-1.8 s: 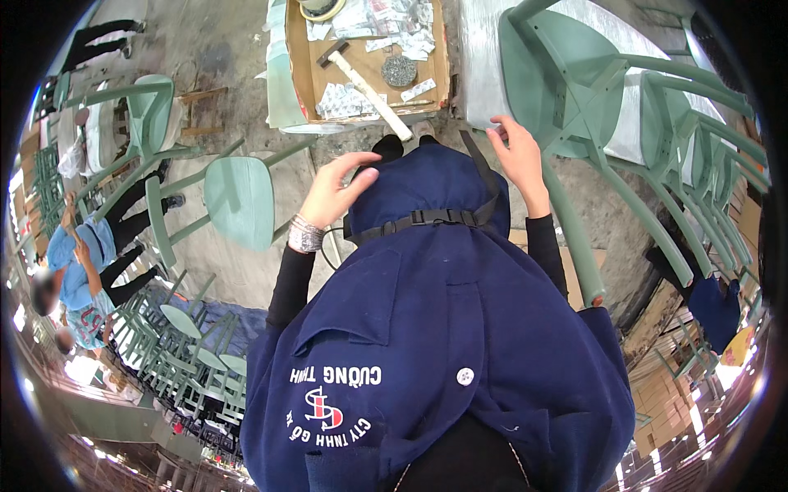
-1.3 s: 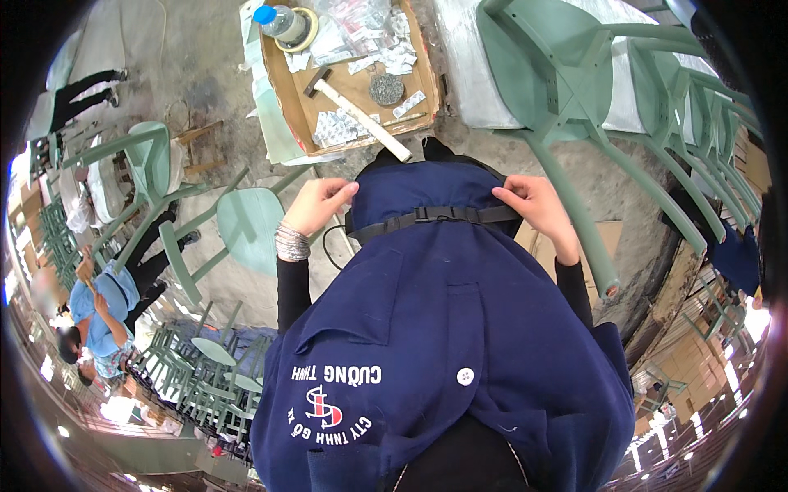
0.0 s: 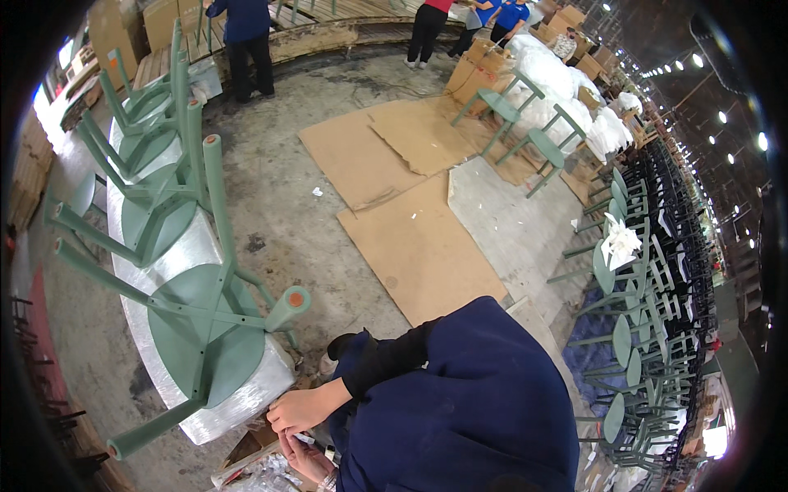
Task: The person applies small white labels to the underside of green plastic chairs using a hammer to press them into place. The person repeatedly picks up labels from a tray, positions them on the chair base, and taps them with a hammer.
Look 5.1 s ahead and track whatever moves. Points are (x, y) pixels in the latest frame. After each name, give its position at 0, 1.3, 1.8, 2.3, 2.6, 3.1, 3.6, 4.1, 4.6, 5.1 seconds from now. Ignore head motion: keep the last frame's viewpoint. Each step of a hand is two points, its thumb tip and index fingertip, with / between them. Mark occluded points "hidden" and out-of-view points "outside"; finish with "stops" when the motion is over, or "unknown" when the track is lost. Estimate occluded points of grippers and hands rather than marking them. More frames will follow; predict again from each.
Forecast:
small white label strip: (304, 439) hidden (349, 468) (323, 473) (318, 467) (330, 468) (336, 474) (330, 475) (327, 482) (318, 483)
left hand: (288, 437)/(280, 428) outside/(296, 490) (351, 482)/(348, 484) (321, 478)/(316, 484) (316, 468)/(309, 473) (328, 483)/(325, 481) (345, 487)/(345, 486) (340, 489)/(339, 489) outside (324, 481)/(320, 484)
right hand: (291, 436)/(287, 428) (266, 442)/(260, 442) (300, 458)/(295, 456) (300, 470)/(301, 466) (308, 470)/(306, 466) (298, 466)/(295, 463) (299, 456)/(296, 456) (301, 456)/(296, 454) (314, 474)/(317, 477) (309, 477)/(307, 477)

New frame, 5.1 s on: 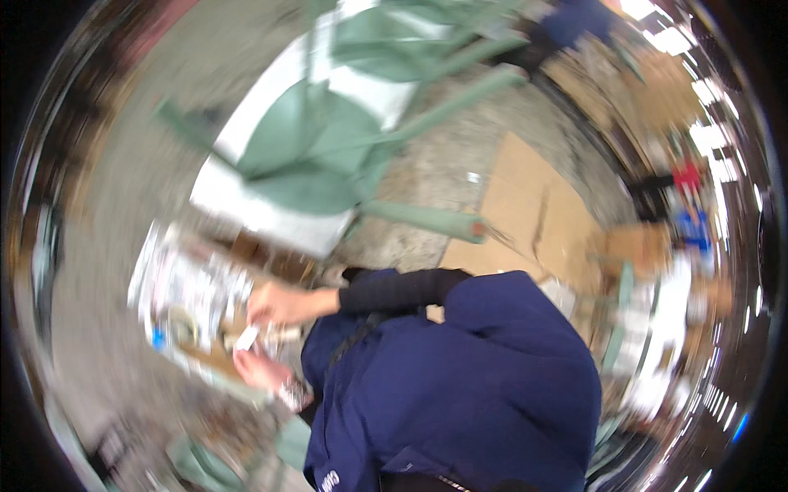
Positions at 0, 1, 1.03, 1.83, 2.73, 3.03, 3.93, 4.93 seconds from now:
hammer with pale handle: (268, 338) (268, 338) (268, 338) hidden hidden (435, 185) (387, 172) (364, 161)
small white label strip: (248, 337) (273, 293) (272, 296) (243, 317) (314, 202) (348, 155) (348, 147) (344, 144)
left hand: (250, 341)/(242, 337) (256, 295)/(254, 292) (259, 300)/(255, 296) (242, 330)/(235, 326) (305, 219)/(300, 210) (337, 165)/(333, 160) (340, 154)/(336, 152) (338, 155)/(330, 146)
right hand: (257, 328)/(254, 326) (281, 286)/(280, 288) (280, 287)/(279, 289) (264, 331)/(263, 321) (447, 270)/(453, 264) (427, 200)/(433, 201) (388, 185)/(398, 188) (368, 175)/(381, 176)

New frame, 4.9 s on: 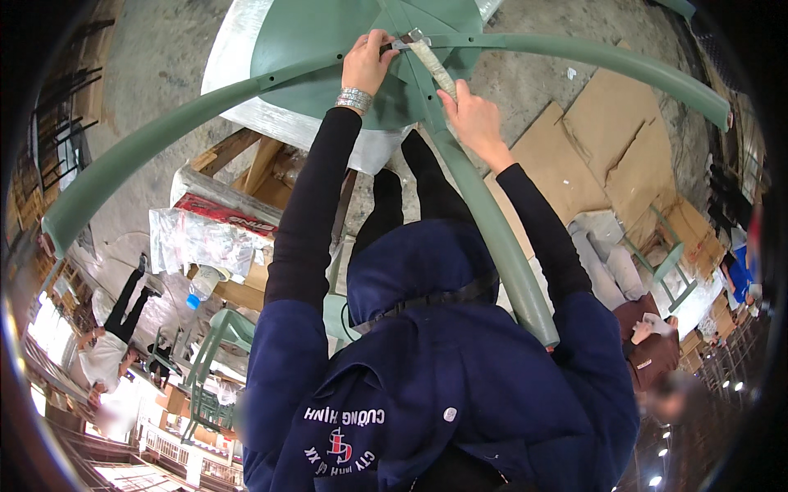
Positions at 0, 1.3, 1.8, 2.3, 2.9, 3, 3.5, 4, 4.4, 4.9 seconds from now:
hammer with pale handle: (437, 71) (483, 80) (474, 75) (487, 193) (272, 297) (273, 299) (253, 303) stops
clear zip bag with reddish contents: (207, 242) (207, 242) (207, 242) (207, 242) (207, 242) (207, 242) (207, 242) (217, 209) (220, 242) (229, 263)
left hand: (398, 51)/(385, 38) (399, 79)/(399, 46) (401, 78)/(401, 45) (359, 217)/(345, 205) (225, 331)/(219, 325) (225, 367)/(218, 362) outside outside (202, 328)/(189, 321) (220, 277)/(216, 277)
right hand: (441, 95)/(461, 97) (456, 96)/(473, 90) (465, 94)/(476, 97) (488, 207)/(499, 202) (308, 264)/(296, 258) (303, 264)/(292, 260) (236, 253)/(232, 245) (191, 208)/(190, 187) (199, 243)/(198, 235) (218, 273)/(212, 272)

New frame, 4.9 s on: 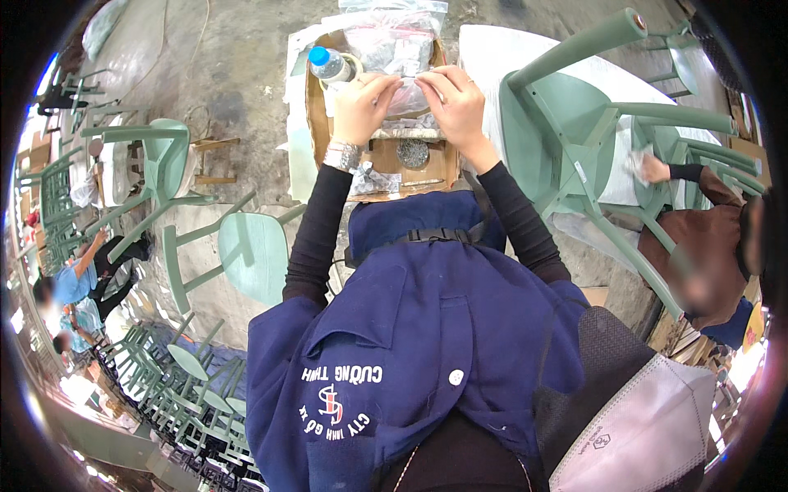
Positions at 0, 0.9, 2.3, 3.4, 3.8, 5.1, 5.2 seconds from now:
clear zip bag with reddish contents: (404, 93) (398, 109) (394, 107) (381, 105) (383, 110) stops
left hand: (397, 87)/(397, 82) (396, 106)/(396, 101) (399, 101)/(398, 96) (406, 112)/(409, 101) (401, 113)/(405, 99) (370, 125)/(367, 120) (371, 125)/(369, 119)
right hand: (422, 85)/(423, 79) (415, 101)/(408, 93) (413, 105)/(412, 99) (417, 99)/(416, 97) (410, 95)/(410, 99) (401, 131)/(400, 126) (402, 131)/(401, 126)

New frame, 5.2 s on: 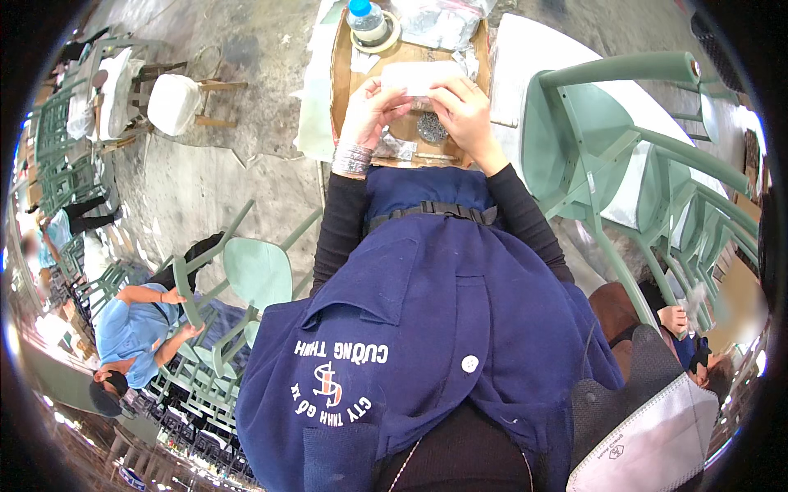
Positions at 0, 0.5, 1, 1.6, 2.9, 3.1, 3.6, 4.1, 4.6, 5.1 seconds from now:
clear zip bag with reddish contents: (419, 77) (421, 77) (419, 77) (422, 77) (419, 77) (419, 77) (419, 78) (418, 79) (421, 78) (435, 81)
left hand: (399, 88)/(397, 82) (405, 90)/(412, 88) (409, 90)/(420, 89) (423, 90)/(429, 87) (426, 90)/(433, 88) (427, 92)/(432, 90) (426, 88)/(432, 83) (427, 92)/(431, 86) (415, 90)/(421, 90) (396, 74)/(399, 80)
right hand: (431, 100)/(431, 95) (438, 99)/(436, 89) (441, 97)/(435, 85) (444, 103)/(439, 91) (443, 90)/(445, 86) (441, 90)/(443, 86) (445, 81)/(445, 75) (440, 87)/(438, 79) (440, 92)/(437, 86) (499, 70)/(506, 56)

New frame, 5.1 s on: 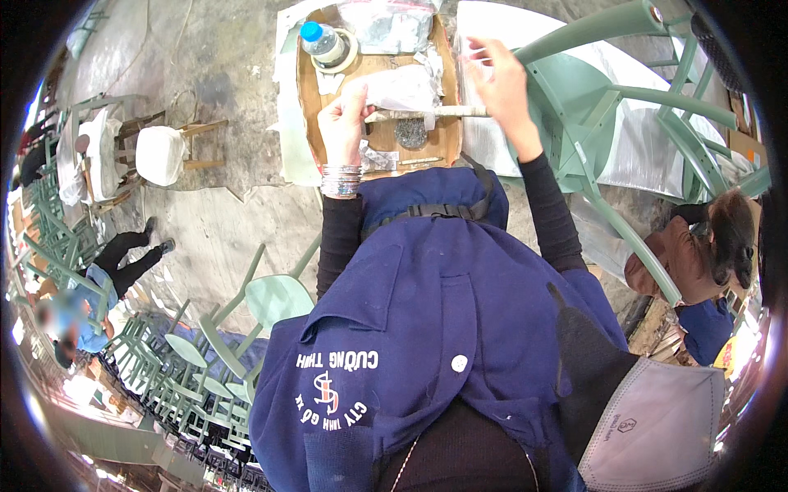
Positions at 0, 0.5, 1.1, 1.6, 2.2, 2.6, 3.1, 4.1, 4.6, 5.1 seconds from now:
clear zip bag with reddish contents: (401, 89) (382, 64) (348, 68) (341, 73) (371, 99) (369, 98) (373, 124) (339, 82) (330, 73) (336, 80)
left hand: (361, 90)/(367, 95) (334, 53)/(328, 45) (294, 53)/(291, 68) (281, 55)/(286, 60) (332, 88)/(321, 78) (329, 82)/(319, 82) (434, 65)/(416, 51) (312, 63)/(317, 50) (287, 78)/(277, 28) (317, 78)/(335, 61)
right hand: (461, 63)/(466, 47) (444, 39)/(441, 29) (377, 38)/(378, 27) (359, 49)/(341, 40) (401, 138)/(382, 126) (407, 150)/(398, 143) (398, 151)/(386, 141) (361, 54)/(353, 45) (367, 21)/(357, 9) (411, 123)/(416, 112)

